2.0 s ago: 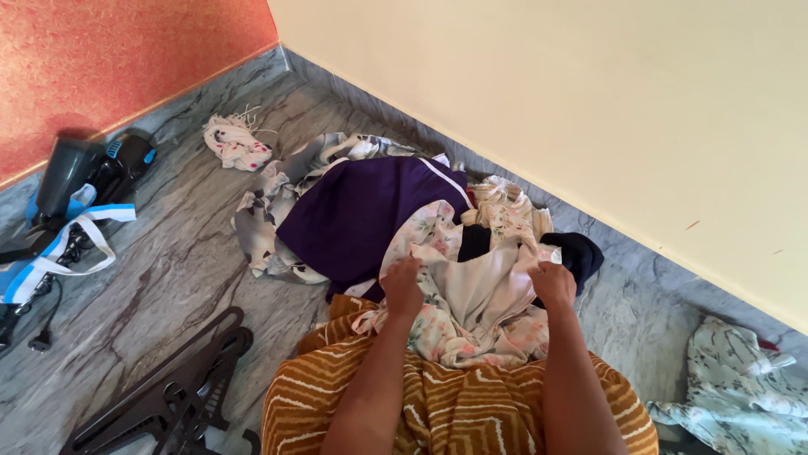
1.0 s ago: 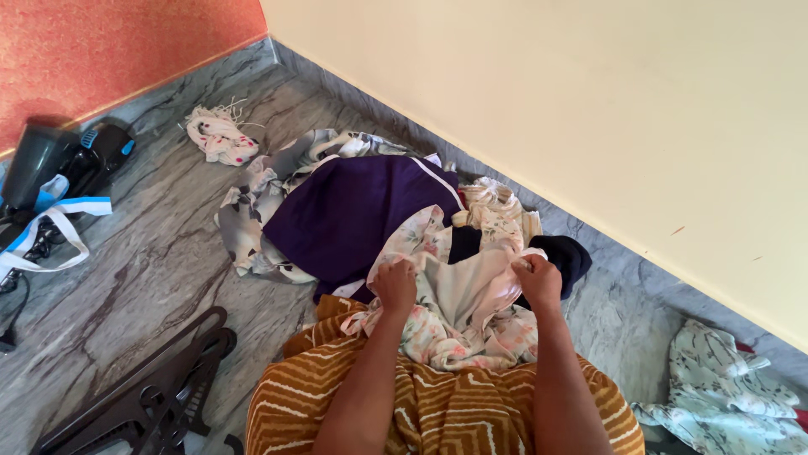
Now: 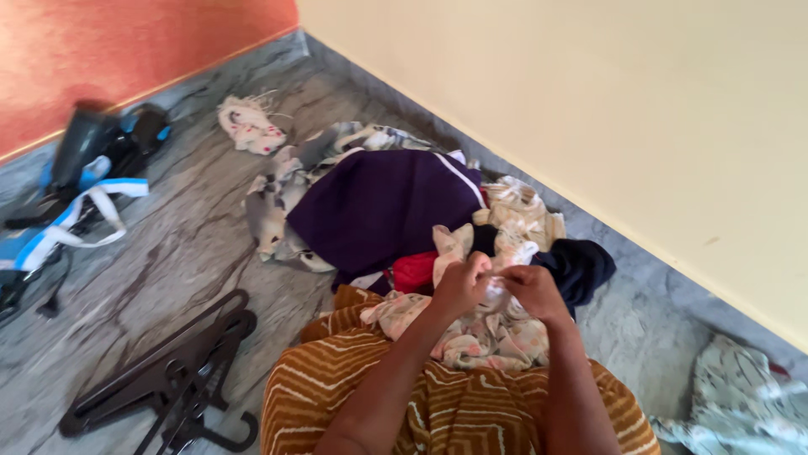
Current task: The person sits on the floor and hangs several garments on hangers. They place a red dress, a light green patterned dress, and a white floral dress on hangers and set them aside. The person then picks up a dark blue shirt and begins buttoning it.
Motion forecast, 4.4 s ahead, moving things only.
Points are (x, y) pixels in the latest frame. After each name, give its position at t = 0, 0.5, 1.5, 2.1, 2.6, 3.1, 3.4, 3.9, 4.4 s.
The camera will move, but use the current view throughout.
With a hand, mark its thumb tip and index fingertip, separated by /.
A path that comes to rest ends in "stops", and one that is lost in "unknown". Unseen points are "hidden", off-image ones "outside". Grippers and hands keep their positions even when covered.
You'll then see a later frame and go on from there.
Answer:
white floral dress: (477, 318) (489, 340) (456, 339) (453, 347) (448, 343) (464, 343) (416, 332) (461, 344) (461, 344)
black plastic hanger: (198, 383) (198, 383) (198, 383) (183, 435) (229, 333) (457, 255) (463, 280) (447, 272) (545, 257)
left hand: (490, 280)/(485, 266) (451, 323)/(441, 325) (382, 312)/(380, 300) (217, 401)/(208, 393) (245, 310)/(241, 297) (460, 294)/(473, 281) (505, 351)/(513, 342) (411, 275)/(412, 270) (424, 275)/(423, 275)
right hand: (500, 282)/(498, 277) (552, 339)/(540, 334) (487, 349)/(489, 343) (479, 352)/(484, 347) (488, 342)/(490, 337) (508, 332)/(514, 306) (501, 330)/(506, 307) (473, 340)/(482, 296) (536, 297)/(537, 284)

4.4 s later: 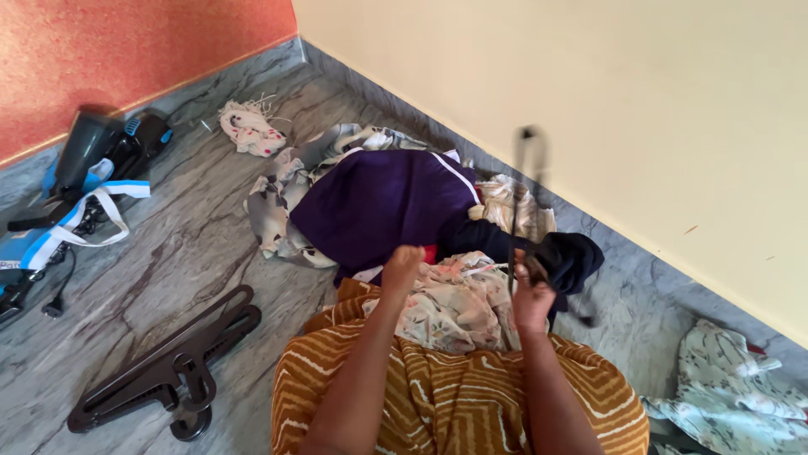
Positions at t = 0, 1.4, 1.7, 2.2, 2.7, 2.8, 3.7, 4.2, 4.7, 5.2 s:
white floral dress: (454, 306) (455, 299) (457, 304) (484, 271) (489, 278) (490, 278) (478, 298) (473, 297) (464, 297) (455, 296)
black plastic hanger: (528, 240) (517, 304) (508, 311) (468, 316) (517, 291) (516, 293) (506, 287) (494, 284) (480, 288) (470, 297)
left hand: (417, 249)/(416, 250) (438, 259)/(435, 256) (450, 258)/(449, 254) (463, 275)/(464, 271) (431, 273)/(439, 261) (427, 272)/(434, 264) (393, 260)/(394, 255) (399, 254)/(398, 252) (388, 254)/(394, 242) (374, 251)/(379, 231)
right hand: (518, 267)/(519, 255) (496, 285)/(494, 277) (505, 294)/(491, 281) (483, 293)/(476, 278) (538, 285)/(539, 264) (538, 287)/(538, 266) (534, 285)/(530, 270) (534, 291)/(526, 288) (525, 298)/(520, 297) (514, 309)/(512, 309)

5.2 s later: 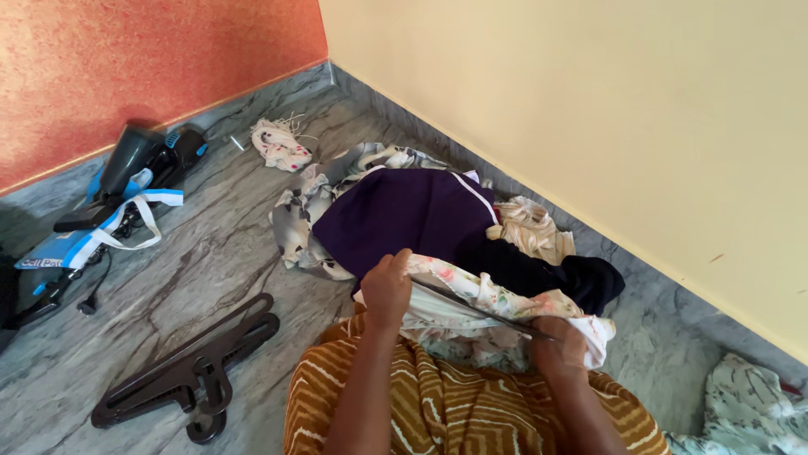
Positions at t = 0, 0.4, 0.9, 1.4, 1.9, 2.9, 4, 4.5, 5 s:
white floral dress: (480, 316) (489, 318) (491, 317) (502, 319) (515, 317) (492, 311) (484, 289) (487, 297) (491, 321)
black plastic hanger: (495, 317) (506, 318) (509, 317) (517, 317) (533, 308) (536, 308) (557, 276) (567, 276) (518, 298)
left hand: (400, 268)/(405, 249) (404, 268)/(411, 251) (410, 267)/(416, 249) (430, 276)/(436, 257) (448, 281)/(453, 262) (448, 280)/(448, 265) (400, 259)/(401, 255) (421, 273)/(418, 263) (480, 297)/(478, 272)
right hand: (540, 332)/(538, 331) (566, 329)/(564, 330) (573, 331)/(571, 333) (577, 334)/(573, 333) (587, 321)/(586, 318) (555, 321)/(564, 318) (561, 307)/(572, 316) (562, 308)/(572, 314) (539, 313)/(543, 308)

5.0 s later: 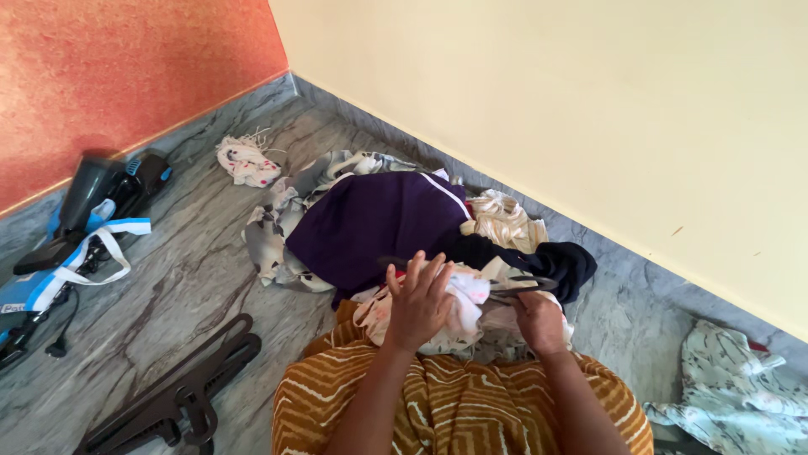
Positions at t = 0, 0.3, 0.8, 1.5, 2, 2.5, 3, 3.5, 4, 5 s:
white floral dress: (465, 313) (454, 321) (466, 315) (464, 316) (500, 302) (477, 306) (473, 308) (471, 313) (470, 329) (470, 328)
black plastic hanger: (490, 288) (467, 291) (465, 291) (469, 292) (446, 263) (445, 267) (445, 267) (455, 268) (467, 297) (460, 299)
left hand: (450, 292)/(445, 267) (431, 286)/(432, 281) (432, 289)/(437, 283) (423, 285)/(426, 277) (411, 273)/(412, 270) (408, 277)/(409, 272) (392, 276)/(391, 272) (400, 278)/(400, 272) (408, 288)/(411, 282) (404, 288)/(411, 280)
right hand: (512, 300)/(515, 295) (502, 301)/(502, 290) (530, 281)/(535, 297) (547, 273)/(545, 270) (440, 299)/(429, 286) (528, 282)/(530, 265) (574, 290)/(571, 281) (566, 266)/(548, 259) (554, 278)/(543, 290) (558, 275)/(557, 276)

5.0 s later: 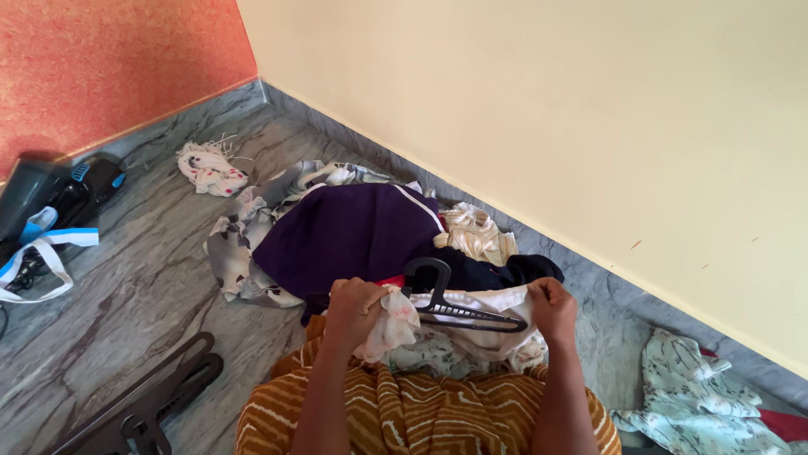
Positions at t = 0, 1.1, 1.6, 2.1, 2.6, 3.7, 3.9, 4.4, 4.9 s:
white floral dress: (448, 339) (436, 332) (440, 327) (452, 364) (516, 315) (549, 284) (606, 285) outside outside
black plastic hanger: (439, 310) (439, 304) (432, 281) (478, 296) (573, 192) (650, 153) (736, 172) outside outside
left hand: (384, 299)/(390, 291) (398, 301)/(401, 294) (387, 292)/(389, 286) (431, 298)/(435, 290) (437, 281)/(409, 243) (425, 323)/(393, 284) (424, 326)/(392, 288) (415, 324)/(389, 284) (422, 330)/(395, 279)
right hand: (533, 286)/(533, 287) (478, 292)/(479, 290) (471, 311)/(474, 303) (497, 319)/(495, 309) (612, 214)/(629, 219) (715, 163)/(725, 166) outside outside outside

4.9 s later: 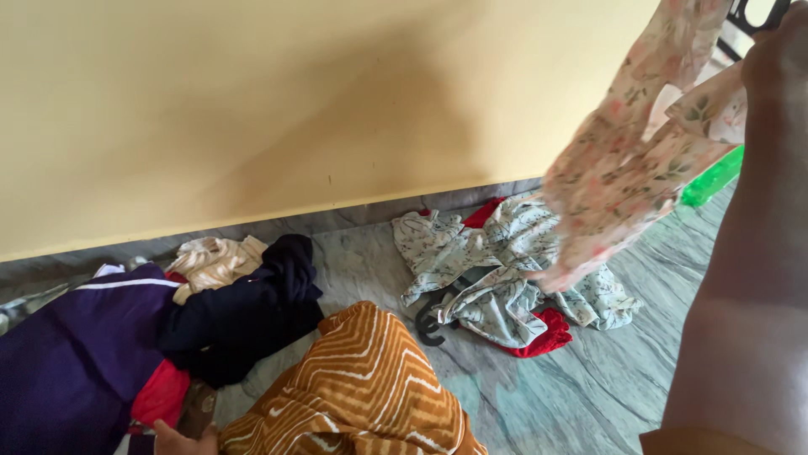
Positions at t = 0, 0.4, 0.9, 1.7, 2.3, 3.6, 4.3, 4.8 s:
white floral dress: (625, 171) (657, 199) (574, 228) (412, 264) stops
black plastic hanger: (739, 32) (579, 124) (486, 240) (455, 258) stops
dark blue shirt: (246, 313) (246, 313) (246, 313) (246, 313) (246, 313) (202, 333) (198, 366) (135, 392)
left hand: (217, 410)/(138, 403) (232, 392)/(151, 376) (231, 391)/(154, 375) (231, 424)/(183, 406) (237, 418)/(217, 407) (212, 400)/(167, 394) (158, 405)/(135, 398) outside/(44, 423)
right hand: (750, 33)/(758, 26) (597, 140)/(600, 148) (488, 258)/(487, 237) (452, 290)/(460, 267) (343, 274)/(351, 239) (217, 299)/(202, 284) (244, 261)/(240, 256) (220, 277)/(215, 270)

